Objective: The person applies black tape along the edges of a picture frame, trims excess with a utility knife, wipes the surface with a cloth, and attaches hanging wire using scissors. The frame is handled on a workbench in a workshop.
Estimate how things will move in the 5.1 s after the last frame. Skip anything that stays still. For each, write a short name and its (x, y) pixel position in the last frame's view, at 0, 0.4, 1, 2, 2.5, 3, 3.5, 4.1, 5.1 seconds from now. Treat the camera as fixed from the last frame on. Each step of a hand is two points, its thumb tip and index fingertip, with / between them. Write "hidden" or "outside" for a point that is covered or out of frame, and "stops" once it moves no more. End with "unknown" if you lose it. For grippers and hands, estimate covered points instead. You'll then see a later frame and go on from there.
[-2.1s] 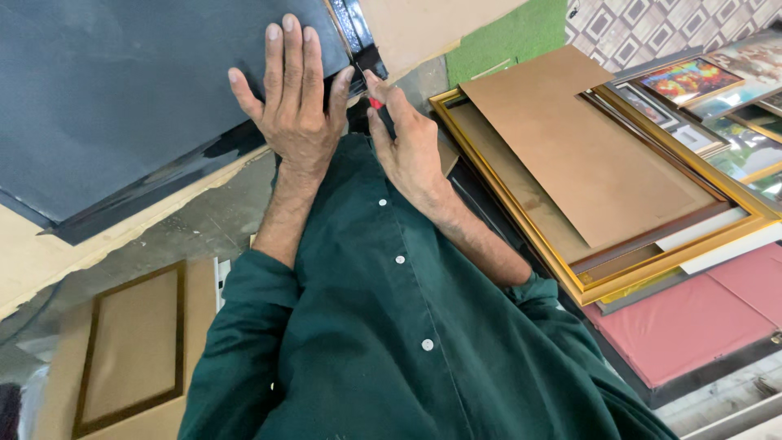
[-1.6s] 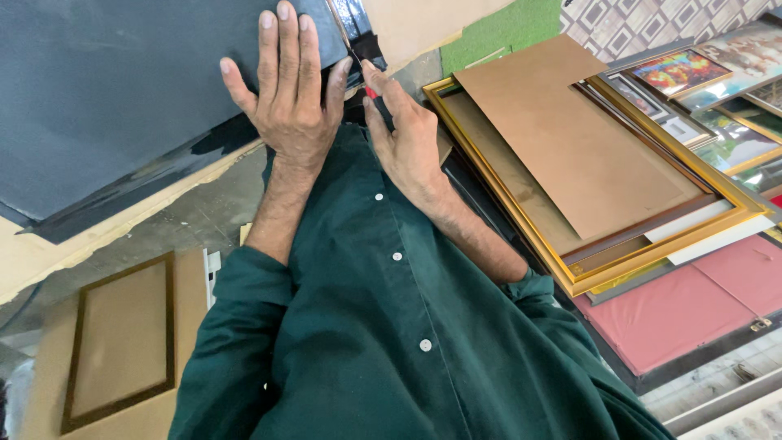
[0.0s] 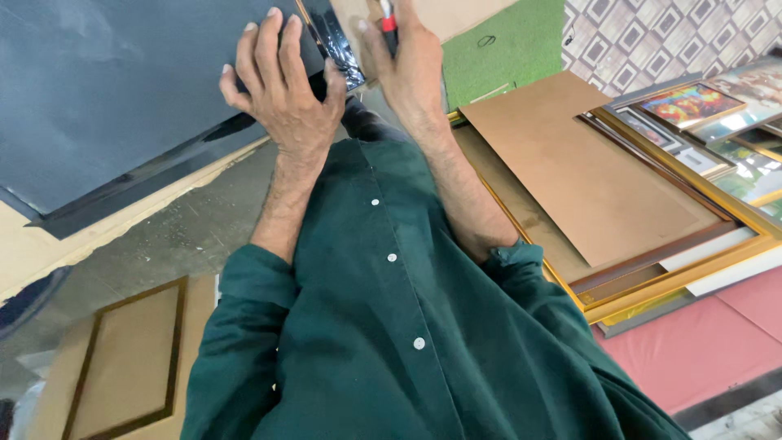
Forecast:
red and black utility knife: (389, 24) outside outside outside outside outside (123, 228) (121, 229) (136, 221)
left hand: (331, 57)/(293, 22) (323, 46)/(292, 17) (351, 55)/(283, 23) outside (74, 237)/(22, 244) (74, 211)/outside (78, 206)/(59, 195) stops

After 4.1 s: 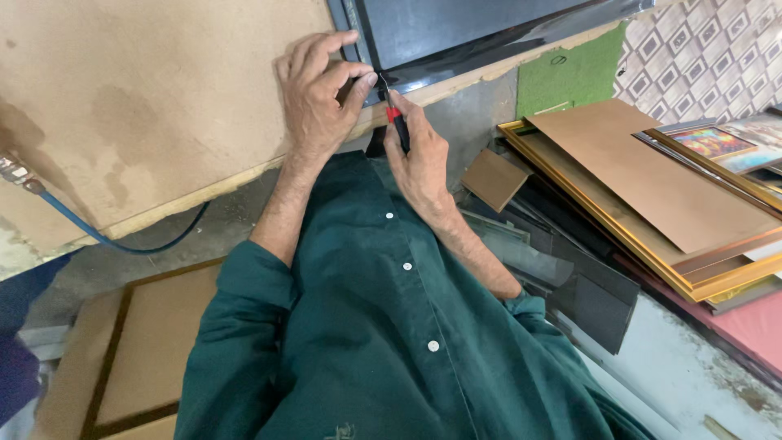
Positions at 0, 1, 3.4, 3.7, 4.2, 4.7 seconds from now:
red and black utility knife: (396, 117) (398, 116) (232, 69) stops
blue cloth: hidden hidden outside (516, 48) (519, 32) (605, 26)
left hand: (373, 80)/(365, 74) (373, 81)/(366, 73) (348, 91)/(322, 74) (352, 99)/(332, 74) (361, 96)/(340, 65) (358, 96)/(324, 36)
right hand: (391, 128)/(397, 92) (394, 126)/(402, 90) outside (482, 75)/(502, 51) (479, 42)/(496, 34) outside

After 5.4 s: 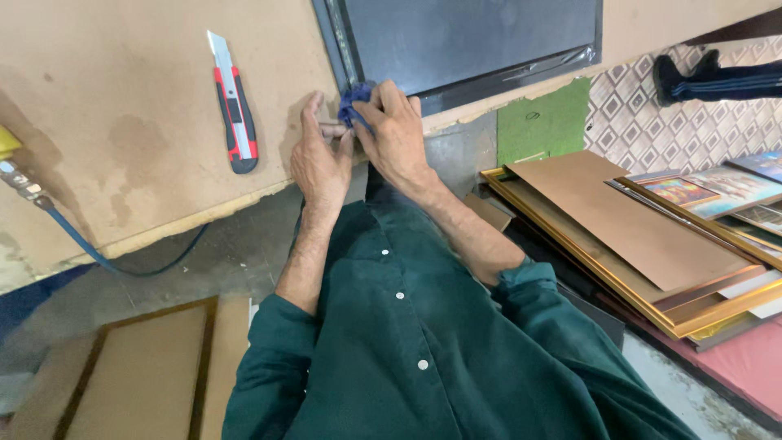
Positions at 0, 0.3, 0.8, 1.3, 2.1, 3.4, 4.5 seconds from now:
black picture frame: (464, 46) (464, 46) (464, 46) (464, 46) (464, 46) outside outside
blue cloth: (357, 101) (538, 58) outside outside outside outside outside
left hand: (350, 135)/(314, 92) (351, 130)/(314, 96) (330, 119)/(290, 111) (444, 141)/(397, 148) (538, 48)/outside (489, 95)/(440, 101) (417, 109)/(418, 115)
right hand: (354, 126)/(352, 108) (530, 64)/(542, 57) outside outside outside outside outside

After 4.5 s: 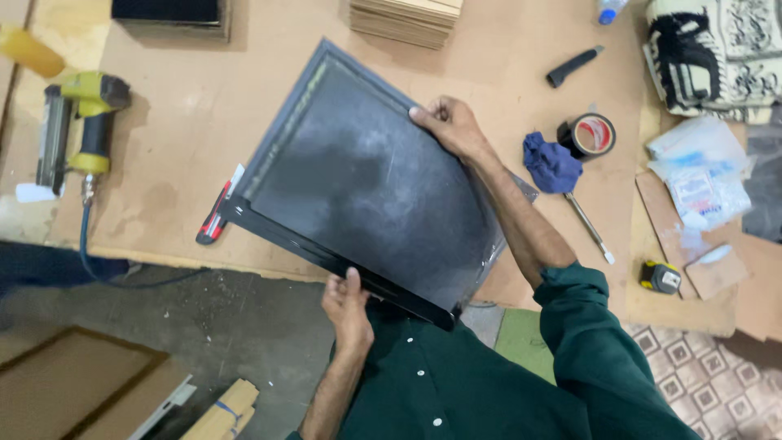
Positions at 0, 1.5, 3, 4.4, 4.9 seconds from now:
black picture frame: (373, 189) (387, 204) (393, 199) (382, 201) (389, 195)
left hand: (352, 270)/(353, 275) (412, 139)/(415, 133) (414, 140)/(420, 129) (312, 271)/(295, 250) (277, 263)/(264, 249)
right hand: (409, 110)/(422, 117) (404, 290)/(405, 285) (398, 281)/(393, 293) (491, 284)/(500, 273) (484, 282)/(497, 271)

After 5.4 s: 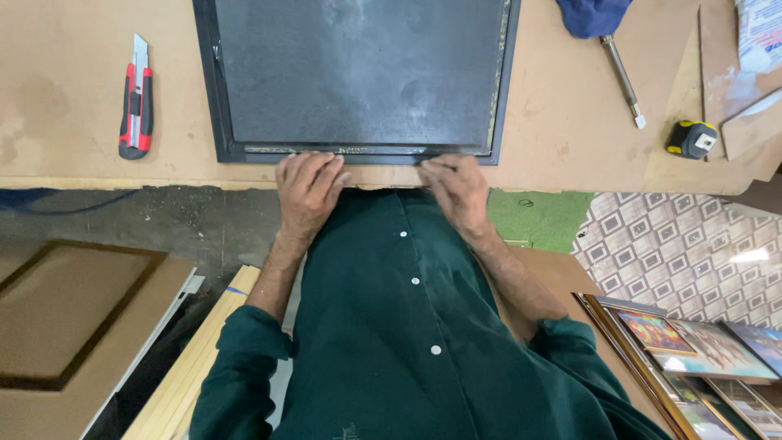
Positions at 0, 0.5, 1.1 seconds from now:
right hand: (427, 174)/(427, 160) (402, 170)/(402, 158) (402, 174)/(399, 156)

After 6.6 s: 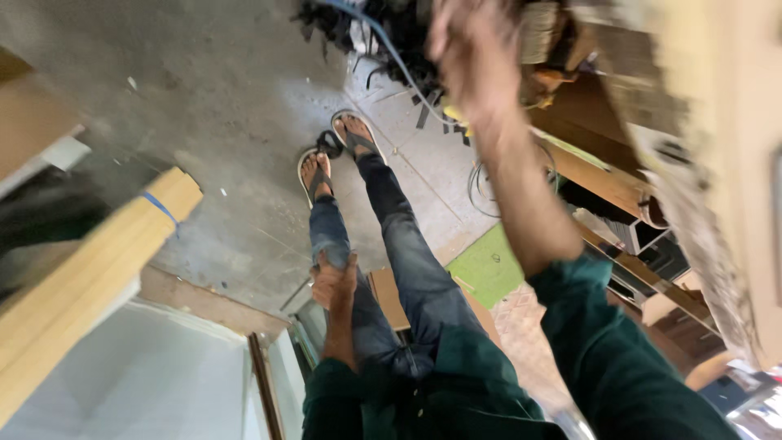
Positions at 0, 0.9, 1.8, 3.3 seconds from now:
small metal hanger piece: hidden outside outside (704, 224)
left hand: (357, 250)/(318, 245) outside outside (719, 230)/(704, 209)
right hand: (444, 13)/outside outside (748, 338)/(759, 316) outside

